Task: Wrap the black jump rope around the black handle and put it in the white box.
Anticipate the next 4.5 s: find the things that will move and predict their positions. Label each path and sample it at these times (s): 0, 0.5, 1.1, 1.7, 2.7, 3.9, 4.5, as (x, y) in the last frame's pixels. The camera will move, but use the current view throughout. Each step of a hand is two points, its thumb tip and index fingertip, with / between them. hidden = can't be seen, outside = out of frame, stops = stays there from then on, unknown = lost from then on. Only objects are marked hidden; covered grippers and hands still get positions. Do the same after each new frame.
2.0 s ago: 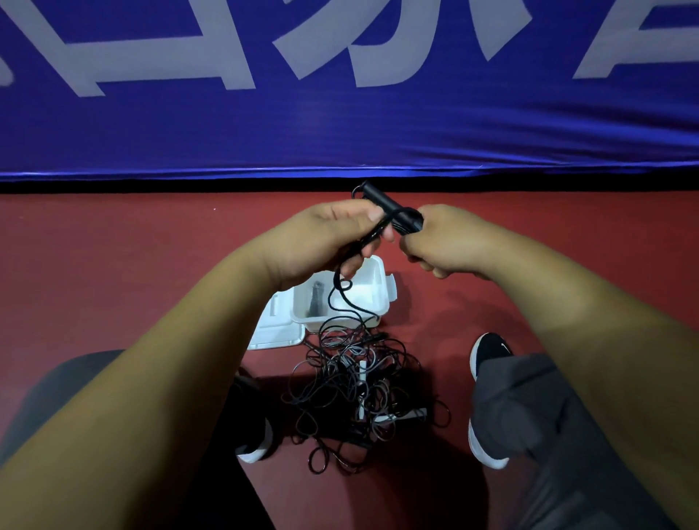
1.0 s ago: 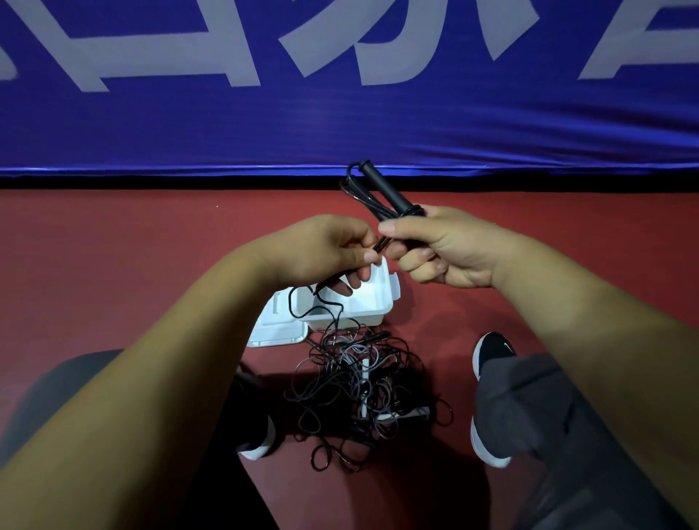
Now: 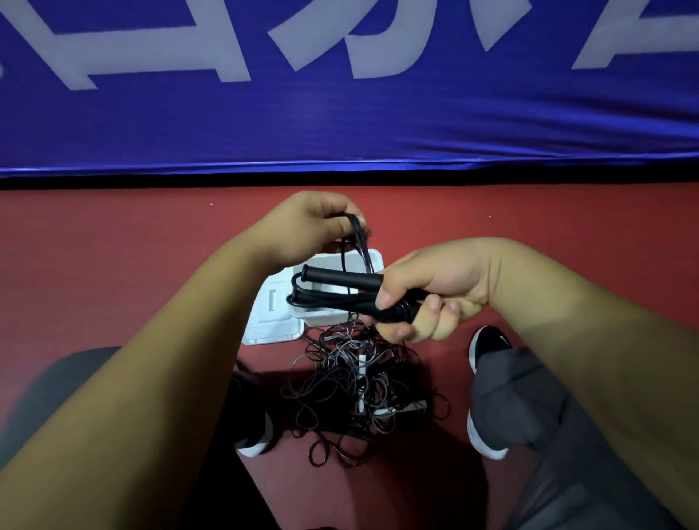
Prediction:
black jump rope with black handles: (377, 296) (380, 274) (377, 228) (376, 198) (402, 185) (390, 190) (359, 284)
left hand: (355, 227)/(361, 234) (349, 236)/(371, 237) (333, 253)/(338, 266) (333, 213)/(342, 210) (349, 253)/(369, 244) (325, 245)/(330, 253) (346, 224)/(354, 222)
right hand: (384, 311)/(371, 323) (389, 287)/(383, 287) (382, 248)/(377, 248) (364, 196)/(357, 208) (400, 171)/(376, 184) (380, 186)/(382, 193) (362, 308)/(348, 322)

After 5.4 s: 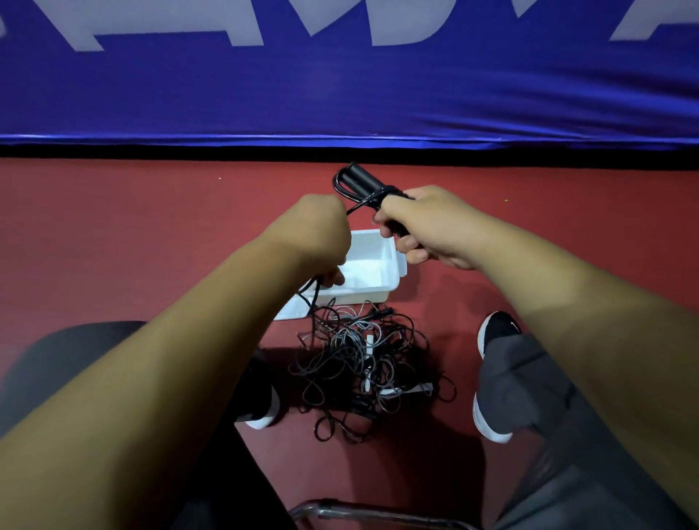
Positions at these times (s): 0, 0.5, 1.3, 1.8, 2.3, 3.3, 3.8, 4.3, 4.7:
black jump rope with black handles: (384, 203) (393, 187) (385, 195) (386, 197) (396, 180) (425, 172) (408, 177) (389, 240) (390, 258)
left hand: (332, 231)/(335, 245) (370, 172)/(372, 205) (378, 174)/(391, 176) (383, 176)/(388, 178) (370, 165)/(370, 186) (359, 204)/(368, 217) (343, 226)/(340, 245) (346, 200)/(352, 196) (356, 201)/(368, 188)
right hand: (383, 215)/(378, 222) (394, 152)/(369, 198) (397, 186)/(365, 211) (397, 189)/(364, 214) (394, 161)/(380, 188) (421, 162)/(416, 171) (395, 167)/(397, 174) (386, 255)/(355, 264) (385, 272)/(379, 271)

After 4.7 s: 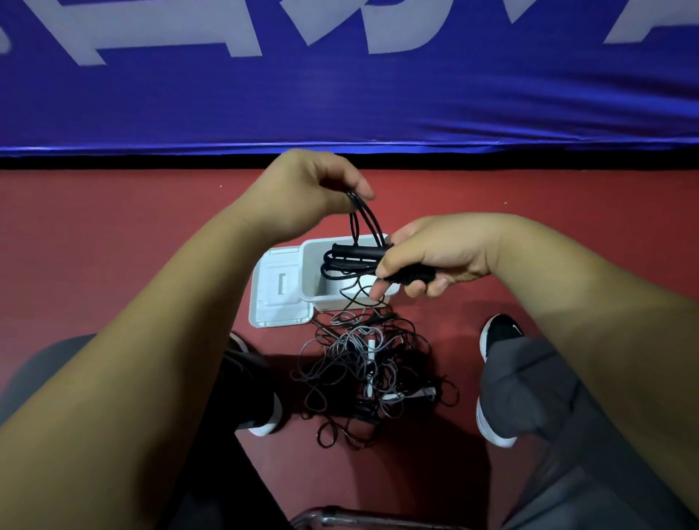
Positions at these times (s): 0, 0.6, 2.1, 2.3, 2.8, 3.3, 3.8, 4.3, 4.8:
black jump rope with black handles: (388, 263) (386, 208) (404, 186) (405, 185) (413, 173) (415, 162) (386, 218) (381, 269) (388, 214)
left hand: (353, 207)/(365, 195) (341, 236)/(341, 246) (350, 202)/(339, 228) (346, 148)/(357, 179) (348, 216)/(362, 217) (348, 224)/(359, 225) (343, 213)/(351, 217) (360, 209)/(369, 204) (340, 240)/(336, 245)
right hand: (383, 277)/(378, 277) (377, 222)/(381, 224) (392, 165)/(388, 188) (394, 168)/(389, 182) (403, 154)/(402, 170) (401, 144)/(406, 156) (375, 216)/(367, 225) (373, 280)/(373, 284) (378, 222)/(380, 226)

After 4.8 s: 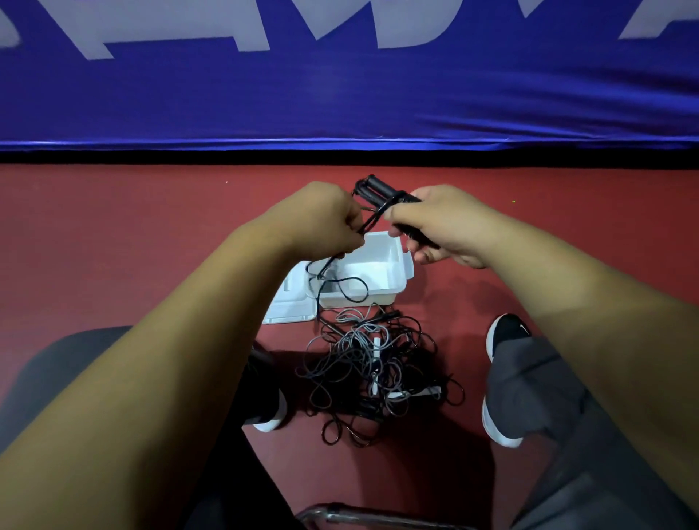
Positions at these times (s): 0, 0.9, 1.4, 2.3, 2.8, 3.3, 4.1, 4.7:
black jump rope with black handles: (399, 210) (424, 186) (440, 176) (394, 250) (405, 246) (402, 217) (413, 201) (439, 187)
left hand: (349, 236)/(346, 241) (366, 239)/(368, 234) (369, 177)/(379, 193) (364, 213)/(372, 207) (370, 215)/(390, 203) (350, 220)/(349, 232) (364, 222)/(356, 228) (373, 198)/(384, 211)
right hand: (388, 218)/(390, 222) (410, 157)/(407, 184) (427, 151)/(421, 168) (379, 231)/(367, 258) (381, 237)/(387, 243) (381, 205)/(387, 212) (397, 165)/(395, 194) (422, 148)/(417, 181)

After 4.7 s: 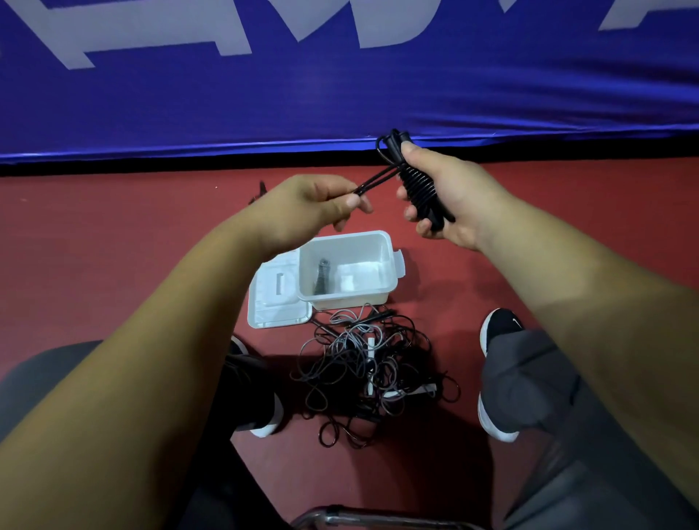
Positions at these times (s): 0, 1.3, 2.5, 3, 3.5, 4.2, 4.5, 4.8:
black jump rope with black handles: (418, 186) (395, 249) (409, 197) (393, 222) (392, 230) (393, 275) (404, 247) (397, 236)
left hand: (353, 200)/(365, 212) (354, 210)/(371, 203) (355, 176)/(365, 199) (354, 242)/(359, 237) (346, 239)/(349, 239) (359, 217)/(369, 202) (353, 229)/(356, 226) (344, 237)/(326, 231)
right hand: (400, 147)/(397, 181) (359, 243)/(369, 251) (391, 158)/(388, 194) (361, 189)/(360, 225) (361, 205)/(359, 241) (355, 270)/(368, 278) (371, 235)/(379, 240) (365, 229)/(373, 230)

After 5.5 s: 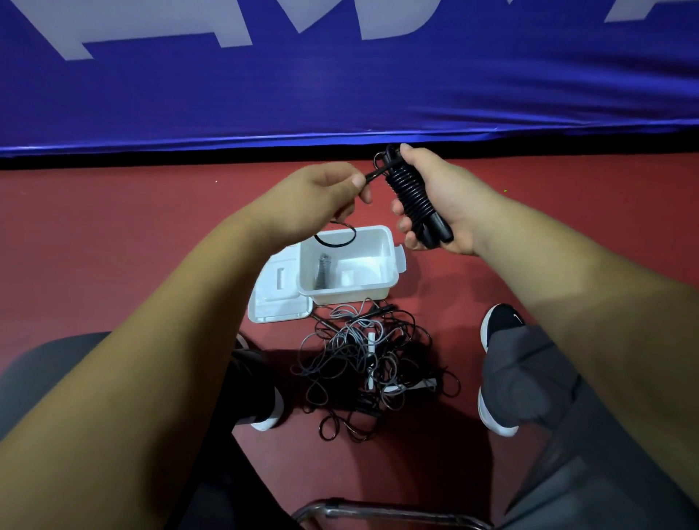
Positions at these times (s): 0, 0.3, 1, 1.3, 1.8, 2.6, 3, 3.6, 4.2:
black jump rope with black handles: (413, 197) (402, 203) (388, 228) (389, 230) (384, 237) (393, 257) (396, 234) (403, 222) (396, 233)
left hand: (360, 177)/(365, 203) (345, 216)/(353, 231) (348, 226)/(346, 240) (349, 224)/(349, 237) (343, 242)/(346, 246) (352, 206)/(369, 205) (348, 222)/(338, 215) (377, 216)/(355, 222) (372, 235)/(348, 243)
right hand: (400, 149)/(391, 193) (378, 153)/(371, 201) (365, 180)/(351, 236) (370, 174)/(349, 231) (357, 200)/(350, 233) (353, 236)/(356, 245) (365, 210)/(367, 213) (378, 175)/(375, 199) (367, 199)/(378, 227)

